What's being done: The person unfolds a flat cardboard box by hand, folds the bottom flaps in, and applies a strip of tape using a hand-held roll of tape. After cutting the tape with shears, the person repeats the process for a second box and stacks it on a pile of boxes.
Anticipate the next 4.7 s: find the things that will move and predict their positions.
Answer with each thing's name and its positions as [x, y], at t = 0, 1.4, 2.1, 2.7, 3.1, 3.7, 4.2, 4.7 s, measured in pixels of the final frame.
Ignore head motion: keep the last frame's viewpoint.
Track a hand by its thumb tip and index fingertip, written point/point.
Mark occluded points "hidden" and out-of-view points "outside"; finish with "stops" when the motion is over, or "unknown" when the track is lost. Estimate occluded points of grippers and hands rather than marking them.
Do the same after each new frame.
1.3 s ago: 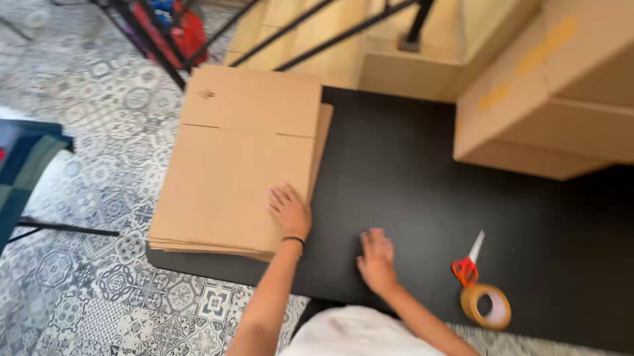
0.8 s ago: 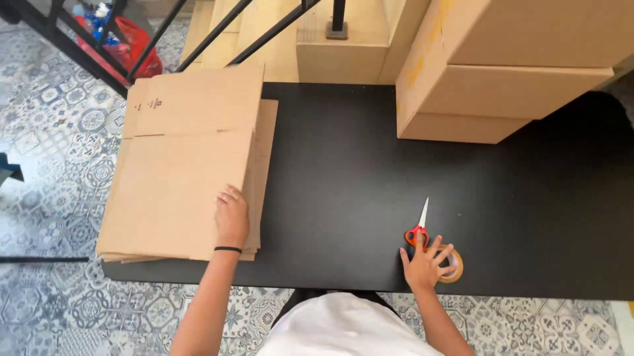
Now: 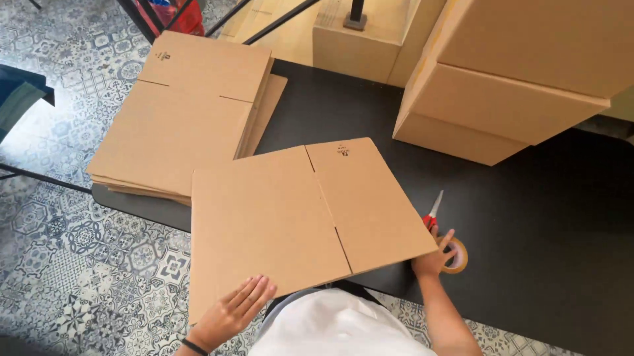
brown cardboard box: [302, 222] [329, 189] [448, 146] stops
stack of taped cardboard boxes: [505, 79] [505, 79] [476, 69] [514, 111] [614, 158] outside outside outside
roll of brown packing tape: [452, 255] [471, 256] stops
red-handled scissors: [432, 216] [450, 219] stops
left hand: [255, 301]/[273, 287] [283, 217]/[291, 207] [410, 68]/[417, 96] [444, 105]/[448, 111] [532, 116]/[533, 122] [597, 114]/[593, 122] [602, 111]/[601, 122] [492, 152]/[496, 156]
right hand: [416, 242]/[426, 224] [412, 229]/[422, 226] [567, 123]/[532, 135] [544, 195]/[539, 187] [602, 245]/[595, 235] outside outside [558, 256]/[567, 262]

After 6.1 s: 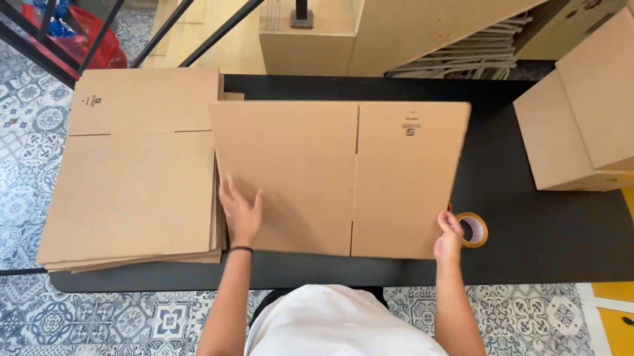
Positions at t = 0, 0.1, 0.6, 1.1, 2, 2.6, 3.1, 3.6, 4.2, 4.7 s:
brown cardboard box: [339, 178] [348, 166] [340, 163] [334, 173] [377, 168] [357, 193] [391, 224] [365, 187] [354, 186] [350, 174]
left hand: [261, 192]/[228, 174] [264, 163]/[234, 134] [341, 130]/[353, 113] [354, 157]/[355, 142] [315, 256]/[290, 243] [251, 141]/[252, 109] [264, 217]/[279, 168] [312, 212]/[314, 150] [274, 208]/[292, 190] [252, 207]/[273, 202]
right hand: [443, 212]/[443, 211] [455, 210]/[453, 210] [435, 208]/[440, 197] [434, 118]/[433, 96] [448, 99]/[440, 98] [393, 242]/[394, 231] [558, 239]/[560, 230] [460, 193]/[452, 144] [450, 205]/[397, 193] [469, 224]/[406, 209]

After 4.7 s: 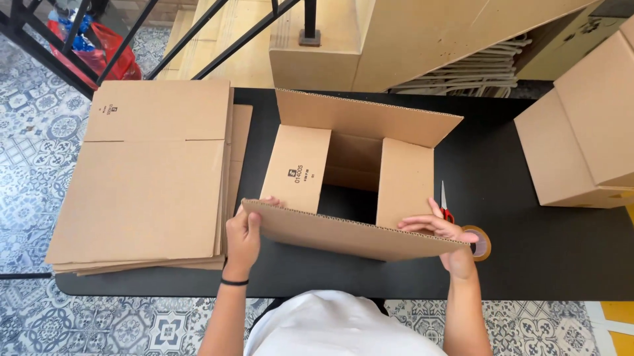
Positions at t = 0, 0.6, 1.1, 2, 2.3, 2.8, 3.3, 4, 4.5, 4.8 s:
brown cardboard box: [352, 180] [354, 177] [346, 185] [341, 179] [341, 179] [336, 180] stops
roll of brown packing tape: [477, 243] [477, 243] [477, 243] [477, 243] [477, 243] [477, 243] [477, 243] [477, 243] [471, 242] [505, 167]
red-handled scissors: [446, 210] [446, 210] [446, 210] [446, 210] [446, 210] [446, 210] [446, 210] [446, 210] [446, 210] [481, 194]
left hand: [257, 209]/[277, 207] [289, 185]/[270, 145] [336, 143]/[341, 136] [339, 188]/[344, 164] [344, 185]/[350, 162] [277, 162]/[261, 151] [268, 170]/[257, 160] [376, 195]/[378, 172] stops
right hand: [467, 231]/[407, 218] [410, 204]/[413, 179] [414, 195]/[433, 163] [405, 205]/[411, 175] [467, 193]/[478, 170] [412, 182]/[425, 155] [414, 179]/[424, 153] [462, 200]/[466, 185] [450, 246]/[462, 244] [495, 186]/[500, 176]

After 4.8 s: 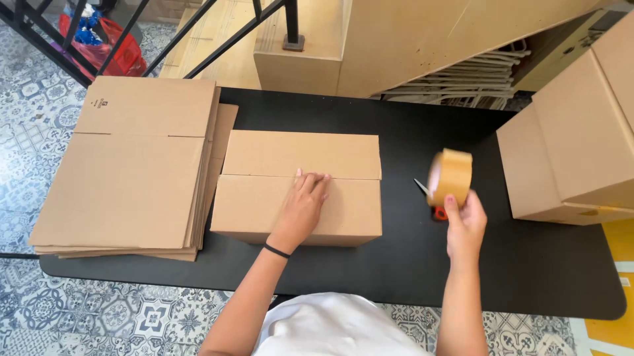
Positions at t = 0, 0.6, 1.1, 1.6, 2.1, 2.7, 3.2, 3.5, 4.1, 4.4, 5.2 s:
brown cardboard box: [298, 185] [299, 186] [286, 185] [312, 186] [303, 182] stops
roll of brown packing tape: [451, 178] [310, 155] [331, 140] [402, 145] [312, 146] [266, 163] [253, 169] stops
left hand: [326, 196]/[329, 179] [258, 144]/[290, 140] [230, 164]/[232, 152] [229, 164]/[239, 160] [233, 165]/[237, 161] [200, 161]/[222, 160] [222, 161]/[225, 165] [206, 161]/[214, 163] [227, 175]/[222, 165] [226, 172]/[223, 164] [217, 169]/[225, 173]
right hand: [445, 196]/[453, 186] [325, 157]/[323, 147] [365, 125]/[351, 121] [439, 157]/[408, 166] [338, 127]/[333, 136] [283, 138]/[282, 154] [275, 149]/[282, 163] [267, 172]/[270, 168] [270, 179]/[267, 172] [265, 181]/[265, 174] [255, 180]/[267, 176]

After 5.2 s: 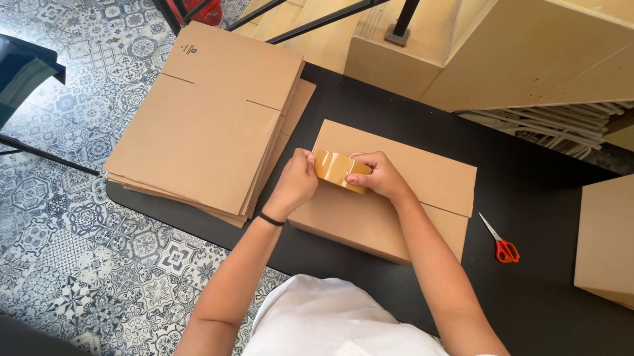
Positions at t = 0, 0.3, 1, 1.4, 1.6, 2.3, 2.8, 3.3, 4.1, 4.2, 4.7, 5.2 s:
roll of brown packing tape: [343, 171] [344, 166] [343, 164] [341, 164] [342, 166] [352, 173] [350, 174] [347, 169] [336, 170] [334, 168] [352, 167] [363, 172]
left hand: [308, 158]/[312, 163] [297, 152]/[301, 155] [311, 152]/[312, 157] [280, 146]/[278, 151] [283, 151]/[282, 158] [287, 163]/[286, 168] [302, 169]/[303, 174] [308, 170]/[294, 154] [337, 153]/[330, 148] [333, 149]/[326, 146] [351, 151]/[350, 147] [363, 168]/[359, 133]
right hand: [343, 181]/[353, 179] [350, 168]/[358, 169] [350, 188]/[351, 163] [340, 178]/[348, 148] [334, 178]/[343, 144] [339, 183]/[343, 154] [335, 183]/[339, 154] [338, 179]/[342, 147] [470, 201]/[478, 195] [467, 204]/[477, 197] [461, 204]/[481, 198] [449, 214]/[457, 183]

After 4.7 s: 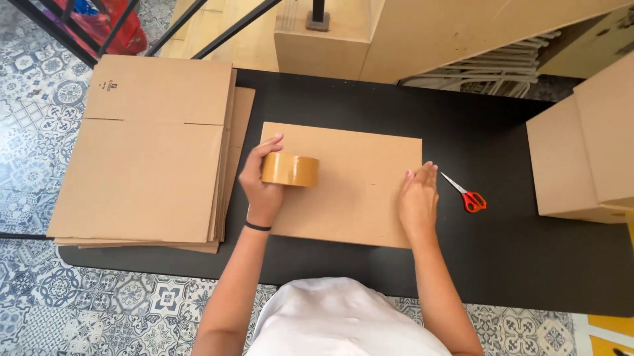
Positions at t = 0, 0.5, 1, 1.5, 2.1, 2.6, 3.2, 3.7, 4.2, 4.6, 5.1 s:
brown cardboard box: [340, 185] [338, 186] [334, 190] [336, 187] [338, 187] [339, 186] [341, 186] [336, 188] [337, 189] [327, 187] [327, 188]
roll of brown packing tape: [290, 170] [305, 170] [299, 169] [350, 172] [457, 185] [453, 191] [445, 194] [443, 197] [441, 199] [438, 198] [434, 203]
left hand: [285, 154]/[281, 150] [305, 166]/[290, 133] [301, 169]/[272, 135] [331, 195]/[296, 140] [306, 168]/[297, 143] unknown
right hand: [411, 174]/[428, 163] [404, 186]/[403, 155] [302, 191]/[320, 153] [360, 177]/[368, 155] [463, 176]/[458, 171] [463, 183]/[460, 175] [455, 185]/[451, 176] [452, 188]/[444, 178] [449, 192]/[446, 176] [435, 199]/[451, 179] [430, 202]/[445, 188]

